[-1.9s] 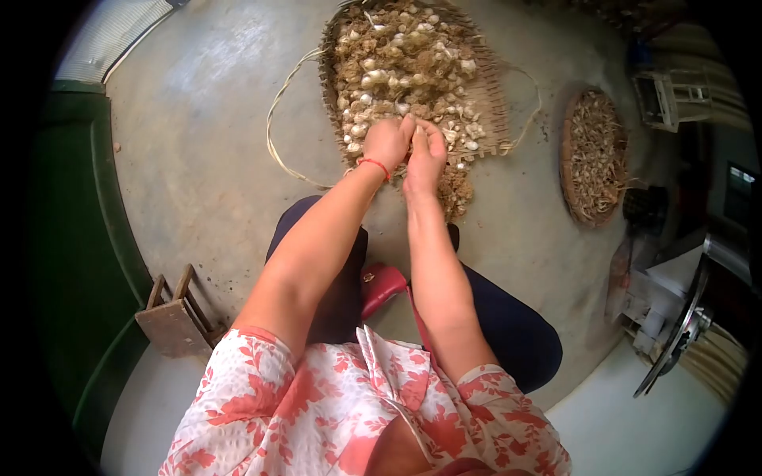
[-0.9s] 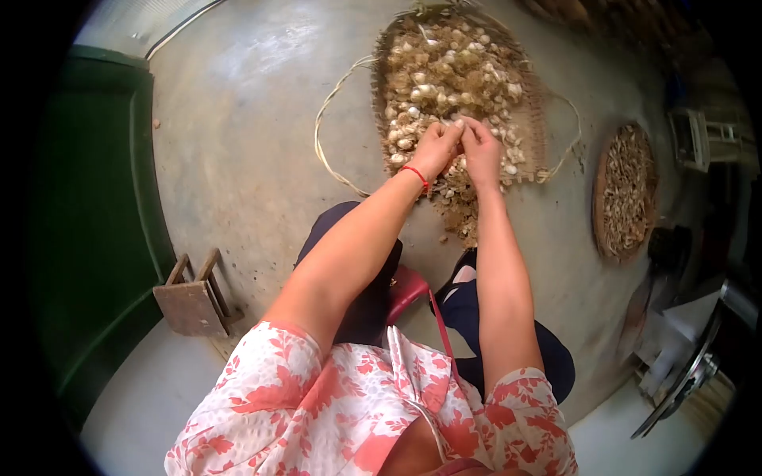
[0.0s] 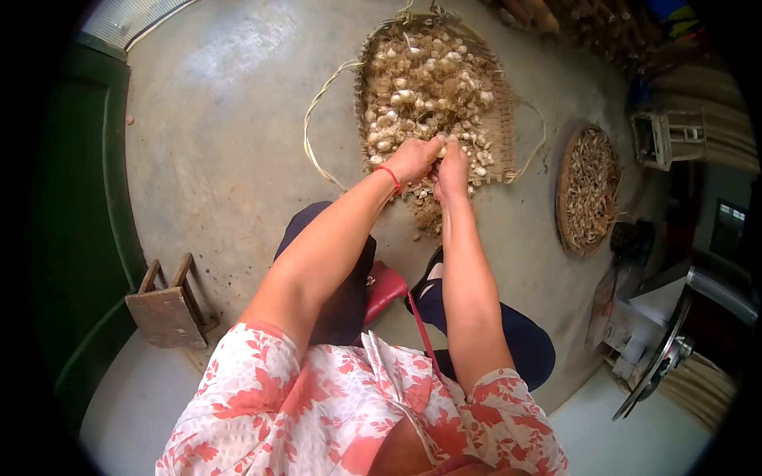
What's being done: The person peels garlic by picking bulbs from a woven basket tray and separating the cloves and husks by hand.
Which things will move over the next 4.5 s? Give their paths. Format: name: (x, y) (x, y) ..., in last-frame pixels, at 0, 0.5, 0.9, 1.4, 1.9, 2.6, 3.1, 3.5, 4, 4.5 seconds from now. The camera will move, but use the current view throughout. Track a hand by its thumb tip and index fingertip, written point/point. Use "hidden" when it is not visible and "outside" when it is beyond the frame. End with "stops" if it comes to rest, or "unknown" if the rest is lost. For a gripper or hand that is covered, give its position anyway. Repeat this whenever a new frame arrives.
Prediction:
garlic bulb: (443, 150) (447, 144) (450, 152) (459, 195) hidden hidden hidden hidden hidden hidden
garlic bulb: hidden hidden hidden hidden hidden hidden (466, 143) (453, 149) (449, 153) hidden
left hand: (438, 136)/(431, 167) (422, 124)/(423, 148) (436, 130)/(428, 152) (393, 121)/(387, 123) (447, 162)/(439, 156) (395, 120)/(380, 112) (380, 117)/(377, 112) (448, 137)/(443, 163) (449, 135)/(447, 152) (395, 137)/(399, 140)
right hand: (449, 136)/(436, 147) (459, 131)/(447, 138) (456, 135)/(445, 144) (457, 181)/(454, 182) (445, 156)/(439, 154) (468, 181)/(471, 184) (462, 150)/(458, 139) (454, 148)/(446, 139) (446, 149)/(444, 146) (485, 196)/(490, 186)

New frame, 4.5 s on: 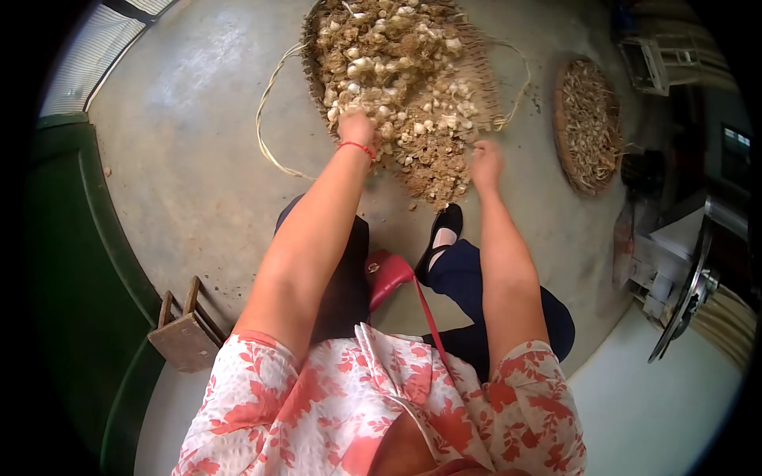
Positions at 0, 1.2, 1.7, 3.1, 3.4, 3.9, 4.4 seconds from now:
small garlic piece: hidden hidden hidden (458, 147) (449, 128) hidden hidden
left hand: (359, 110)/(364, 112) (431, 176)/(424, 175) (424, 135)/(419, 137) (431, 139)/(421, 138) (450, 128)/(448, 132) (416, 132)/(417, 131) (419, 143)/(415, 133)
right hand: (475, 149)/(478, 137) (451, 178)/(452, 175) (459, 160)/(461, 161) (459, 145)/(463, 144) (443, 134)/(441, 133) (440, 104)/(437, 99) (438, 186)/(440, 185)

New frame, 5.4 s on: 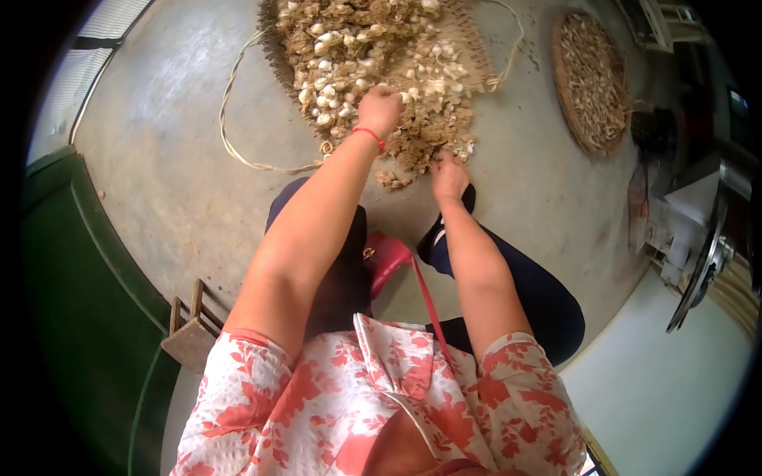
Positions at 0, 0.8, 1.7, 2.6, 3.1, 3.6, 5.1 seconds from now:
left hand: (396, 93)/(397, 93) (390, 91)/(389, 92) (348, 81)/(349, 78) (360, 82)/(362, 80) (356, 81)/(358, 79) (371, 86)/(373, 85) (369, 82)/(370, 80)
right hand: (433, 161)/(437, 160) (456, 140)/(457, 139) (398, 136)/(403, 124) (386, 143)/(396, 138) (428, 128)/(433, 123) (423, 131)/(424, 128) (438, 152)/(444, 144)

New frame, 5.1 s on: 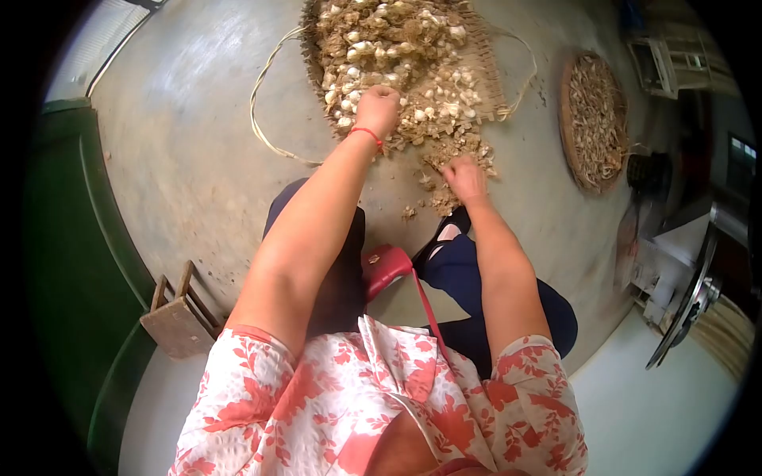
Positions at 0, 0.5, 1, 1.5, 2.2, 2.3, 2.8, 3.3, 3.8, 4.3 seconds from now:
small garlic piece: hidden hidden hidden hidden (489, 172) (489, 171) (434, 106) (374, 87) (379, 91) (434, 112)
left hand: (395, 94)/(395, 92) (395, 94)/(396, 95) (403, 95)/(403, 95) (402, 95)/(402, 96) (427, 108)/(424, 111) (427, 110)/(425, 113) (425, 98)/(430, 100) (373, 78)/(384, 78) (373, 82)/(381, 81) (434, 108)/(441, 112)
right hand: (444, 171)/(451, 164) (465, 133)/(464, 126) (437, 156)/(435, 151) (475, 154)/(476, 156) (493, 171)/(494, 171) (494, 167)/(494, 169) (438, 100)/(436, 99) (377, 93)/(372, 80) (380, 92)/(381, 83) (429, 116)/(431, 117)

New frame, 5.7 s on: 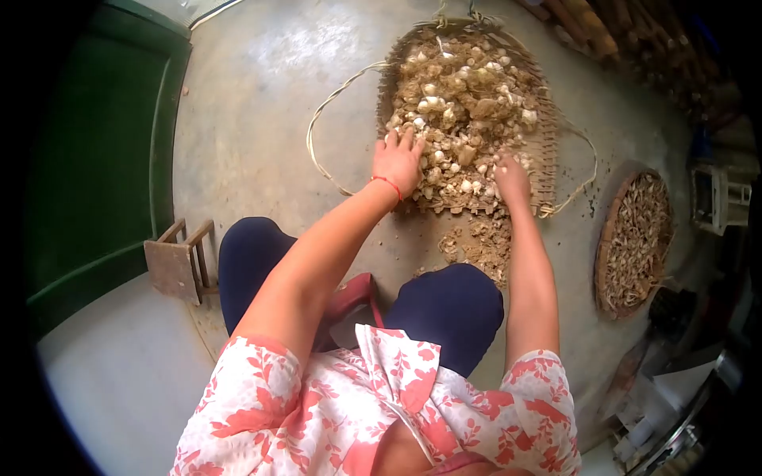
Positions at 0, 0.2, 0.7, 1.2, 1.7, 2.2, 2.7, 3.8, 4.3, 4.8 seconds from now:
garlic bulb with brown roots: hidden hidden (475, 137) (482, 163) (490, 162) (492, 174) (504, 222) hidden hidden hidden
garlic bulb: hidden hidden hidden hidden hidden hidden hidden (483, 164) (470, 183) (510, 204)
left hand: (411, 166)/(420, 137) (407, 172)/(427, 153) (429, 174)/(437, 149) (482, 144)/(473, 154) (479, 152)/(473, 167) (467, 162)/(464, 168) (417, 145)/(418, 140) (482, 160)/(469, 177) (474, 191)/(467, 198) (421, 153)/(409, 143)
right hand: (497, 170)/(499, 168) (508, 168)/(508, 161) (472, 140)/(480, 130) (468, 170)/(485, 147) (477, 165)/(491, 148) (497, 164)/(485, 159) (499, 221)/(506, 210) (487, 159)/(476, 162) (480, 182)/(465, 184) (503, 207)/(502, 204)

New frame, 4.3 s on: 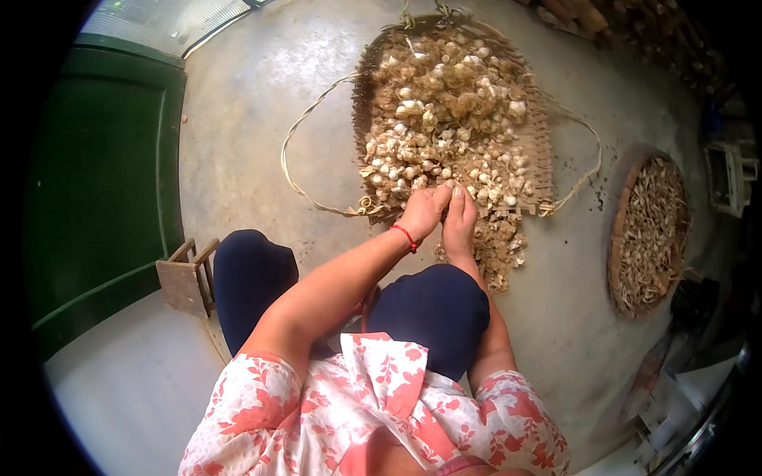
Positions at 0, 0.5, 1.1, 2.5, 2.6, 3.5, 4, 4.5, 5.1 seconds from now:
garlic bulb: (451, 187) (502, 205) hidden hidden hidden hidden hidden hidden hidden
left hand: (456, 195)/(452, 203) (399, 161)/(387, 152) (453, 170)/(444, 176) (412, 194)/(405, 148) (410, 206)/(412, 157) (404, 196)/(419, 175) (397, 196)/(413, 174) (394, 191)/(403, 177) (394, 202)/(402, 175)
right hand: (459, 185)/(445, 189) (493, 209)/(494, 206) (481, 170)/(479, 164) (449, 154)/(442, 139) (448, 152)/(437, 136) (431, 157)/(422, 147) (397, 142)/(384, 134) (485, 163)/(480, 155) (434, 158)/(430, 142)

